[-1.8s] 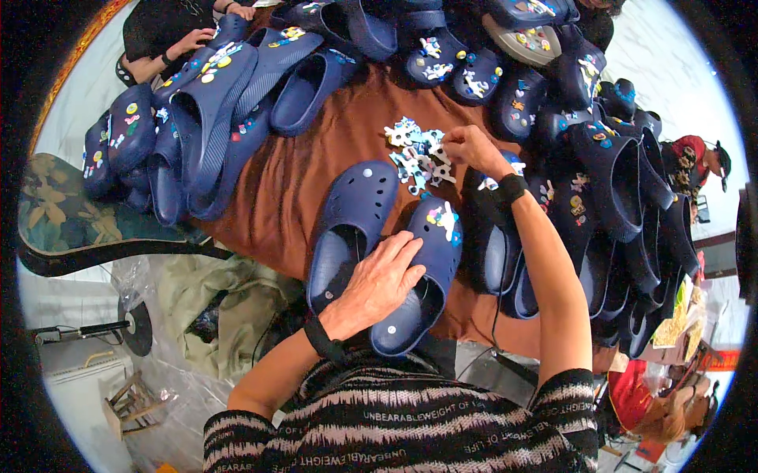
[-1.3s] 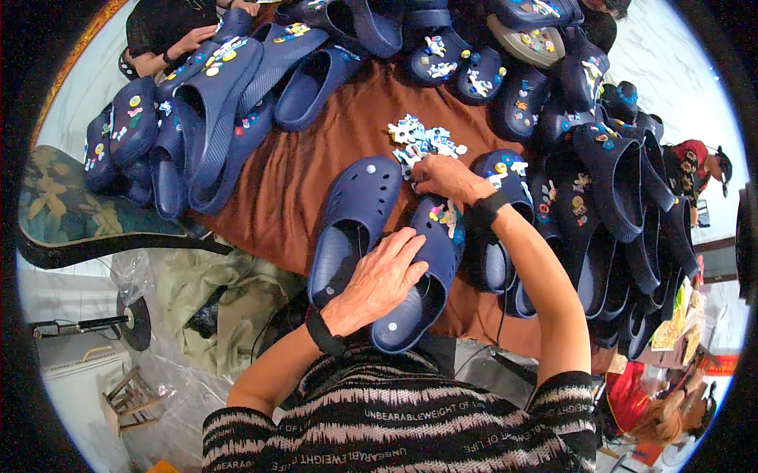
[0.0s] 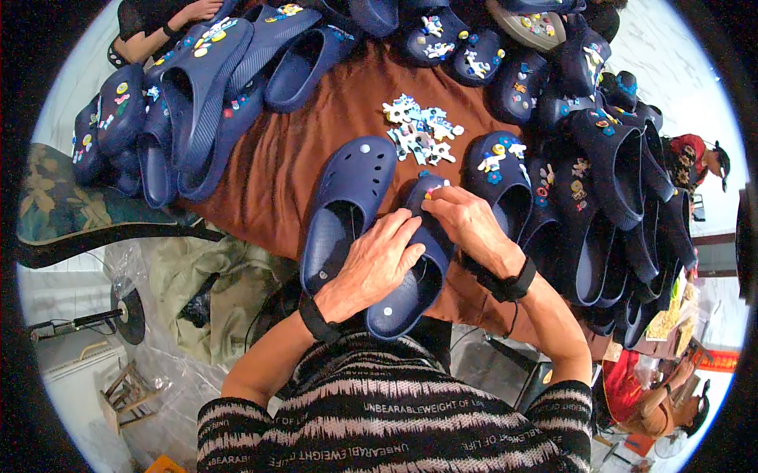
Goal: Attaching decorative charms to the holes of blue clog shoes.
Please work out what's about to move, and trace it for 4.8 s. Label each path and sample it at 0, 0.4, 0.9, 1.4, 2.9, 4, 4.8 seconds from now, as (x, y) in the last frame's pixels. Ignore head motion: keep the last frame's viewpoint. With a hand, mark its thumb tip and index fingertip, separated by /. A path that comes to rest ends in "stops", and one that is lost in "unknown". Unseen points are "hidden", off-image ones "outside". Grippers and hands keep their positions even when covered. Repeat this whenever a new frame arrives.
navy clog decorated with charms: (413, 257) (412, 257) (412, 257) (412, 257) (403, 243) stops
small round yellow charm: (426, 197) (426, 200) (427, 197) (428, 198) (404, 192) stops
small white and pink charm: hidden hidden hidden hidden (454, 158) (434, 225) (438, 227)
left hand: (418, 248)/(415, 221) (418, 249)/(414, 221) (419, 248)/(414, 220) (419, 245)/(415, 218) (384, 237)/(401, 206) (403, 239)/(399, 209) (405, 240)/(401, 209)
right hand: (440, 219)/(427, 205) (437, 227)/(424, 212) (430, 215)/(428, 209) (428, 229)/(425, 209) (452, 154)/(450, 160) (431, 225)/(435, 233) (440, 201)/(444, 205)

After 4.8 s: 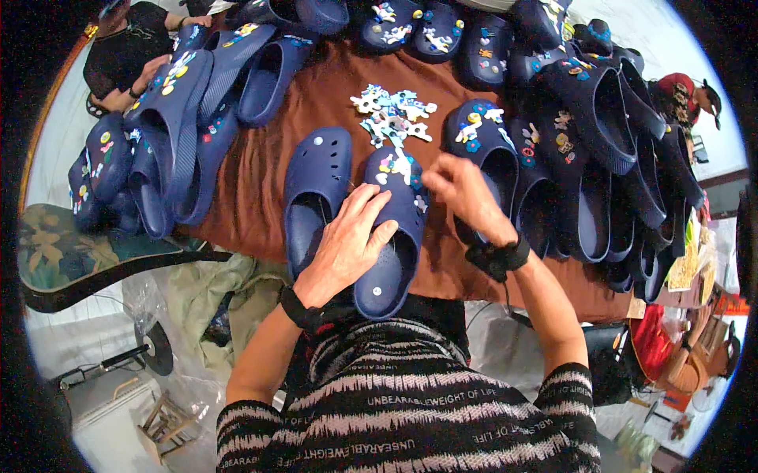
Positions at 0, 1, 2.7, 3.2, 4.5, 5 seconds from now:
blue flower charm: hidden hidden hidden hidden (398, 118) (425, 186)
right hand: (423, 179)/(429, 183) (421, 163)/(420, 167) (409, 140)/(404, 135) (412, 143)/(414, 136) (403, 120)/(397, 118) (431, 183)/(427, 183)

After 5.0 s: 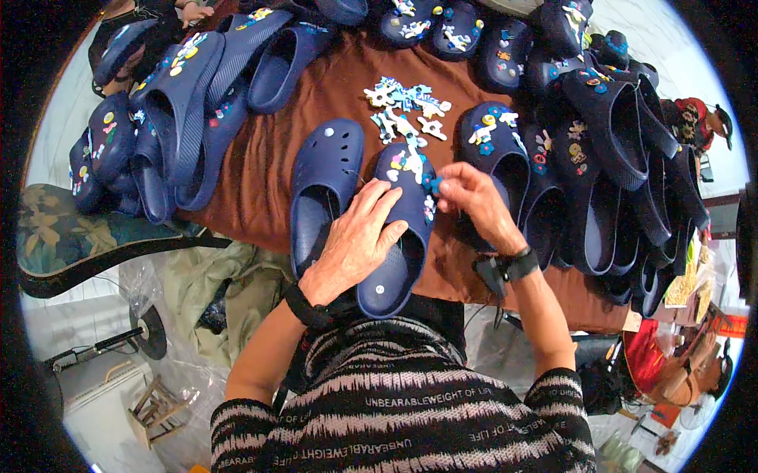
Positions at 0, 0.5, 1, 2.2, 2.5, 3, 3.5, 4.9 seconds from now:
blue flower charm: (436, 186) (429, 223) (427, 224) (427, 223) (425, 221) (422, 224) (430, 224) (430, 220)
left hand: (403, 225)/(396, 192) (403, 224)/(396, 191) (403, 223)/(396, 191) (400, 219)/(396, 191) (399, 220)/(395, 191) (400, 219)/(396, 190) (403, 223)/(402, 195) (403, 212)/(411, 189)
right hand: (442, 183)/(438, 182) (434, 221)/(432, 220) (432, 223)/(436, 239) (430, 231)/(432, 226) (411, 255)/(428, 223) (415, 248)/(422, 229) (433, 236)/(432, 222) (412, 254)/(427, 220)

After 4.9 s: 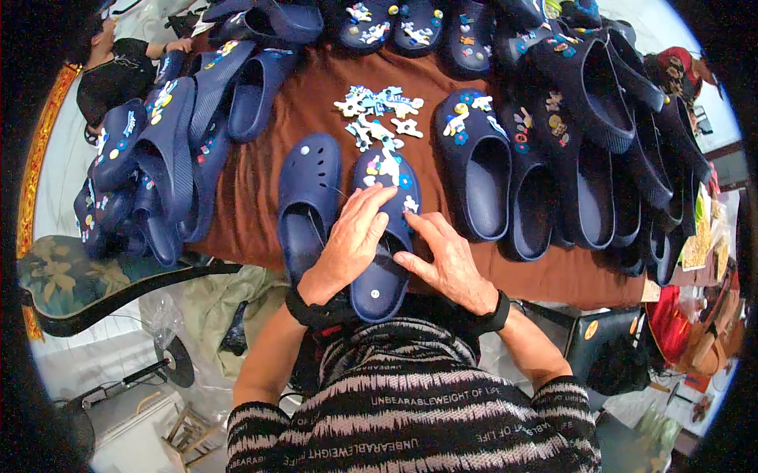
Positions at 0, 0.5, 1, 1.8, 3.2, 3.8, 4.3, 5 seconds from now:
white oval charm: hidden hidden hidden (377, 151) (373, 199) stops
left hand: (385, 216)/(391, 192) (377, 219)/(381, 194) (351, 219)/(357, 201) (360, 223)/(366, 210) (368, 228)/(371, 214) stops
right hand: (400, 256)/(412, 220) (419, 162)/(426, 160) (416, 97)/(415, 94) (386, 147)/(391, 152) (382, 198)/(398, 191) (374, 125)/(376, 113) (380, 113)/(380, 105) (360, 102)/(352, 99)

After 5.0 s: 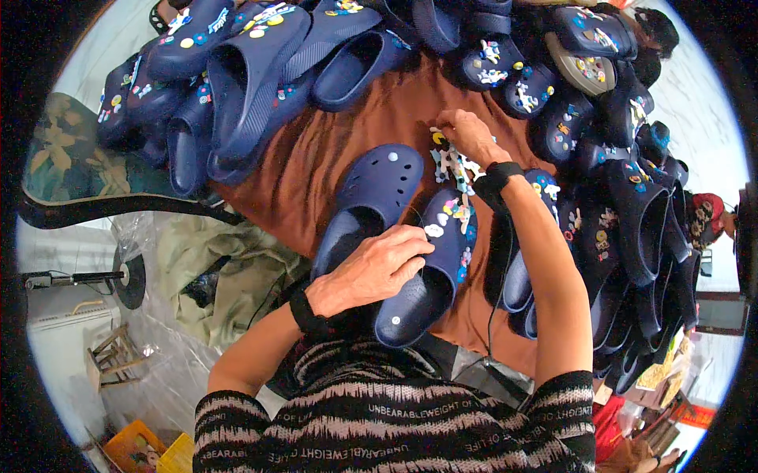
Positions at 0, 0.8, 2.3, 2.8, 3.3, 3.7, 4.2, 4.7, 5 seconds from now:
yellow charm with black back: (438, 137) (452, 143) (430, 237) (429, 240) (428, 242) (427, 243) (427, 245) (425, 240) (427, 235)
left hand: (420, 264)/(428, 250) (421, 261)/(429, 248) (407, 260)/(415, 241) (408, 260)/(411, 247) (419, 267)/(424, 235) (417, 258)/(420, 238) (417, 254)/(416, 229) (419, 268)/(414, 235) (420, 268)/(411, 241)
right hand: (447, 129)/(439, 122) (455, 141)/(446, 137) (434, 246)/(440, 239) (430, 261)/(435, 245) (433, 264)/(430, 236) (430, 260)/(429, 236) (434, 250)/(430, 235) (430, 243)/(430, 234) (426, 241)/(422, 228)

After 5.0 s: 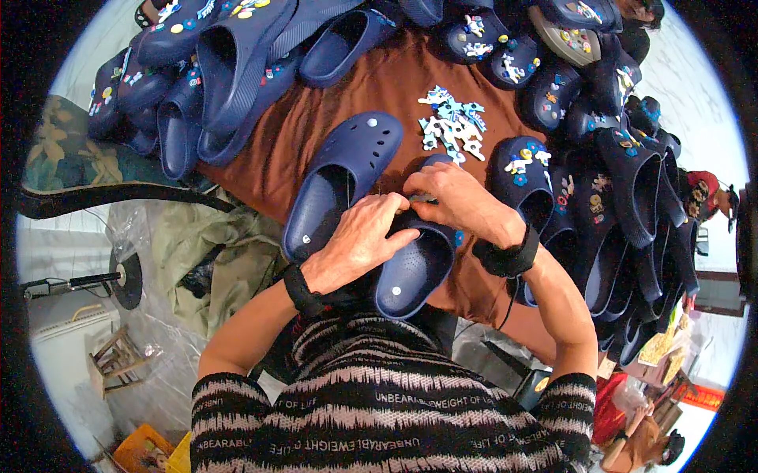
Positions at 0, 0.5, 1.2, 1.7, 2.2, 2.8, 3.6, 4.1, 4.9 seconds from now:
yellow charm with black back: (418, 197) (421, 188) (428, 186) (433, 182) (429, 189) (441, 179) (428, 196) (421, 207) (451, 150)
left hand: (412, 234)/(402, 207) (412, 231)/(407, 201) (409, 211)/(407, 206) (411, 208)/(411, 203) (399, 211)/(407, 196) (434, 232)/(431, 196) (413, 226)/(408, 203) (415, 226)/(408, 212) (404, 220)/(415, 197)
right hand: (417, 206)/(413, 194) (426, 196)/(421, 189) (435, 187)/(438, 182) (433, 186)/(434, 181) (434, 192)/(436, 185) (443, 182)/(444, 180) (432, 204)/(430, 200) (437, 211)/(430, 209) (455, 155)/(456, 152)

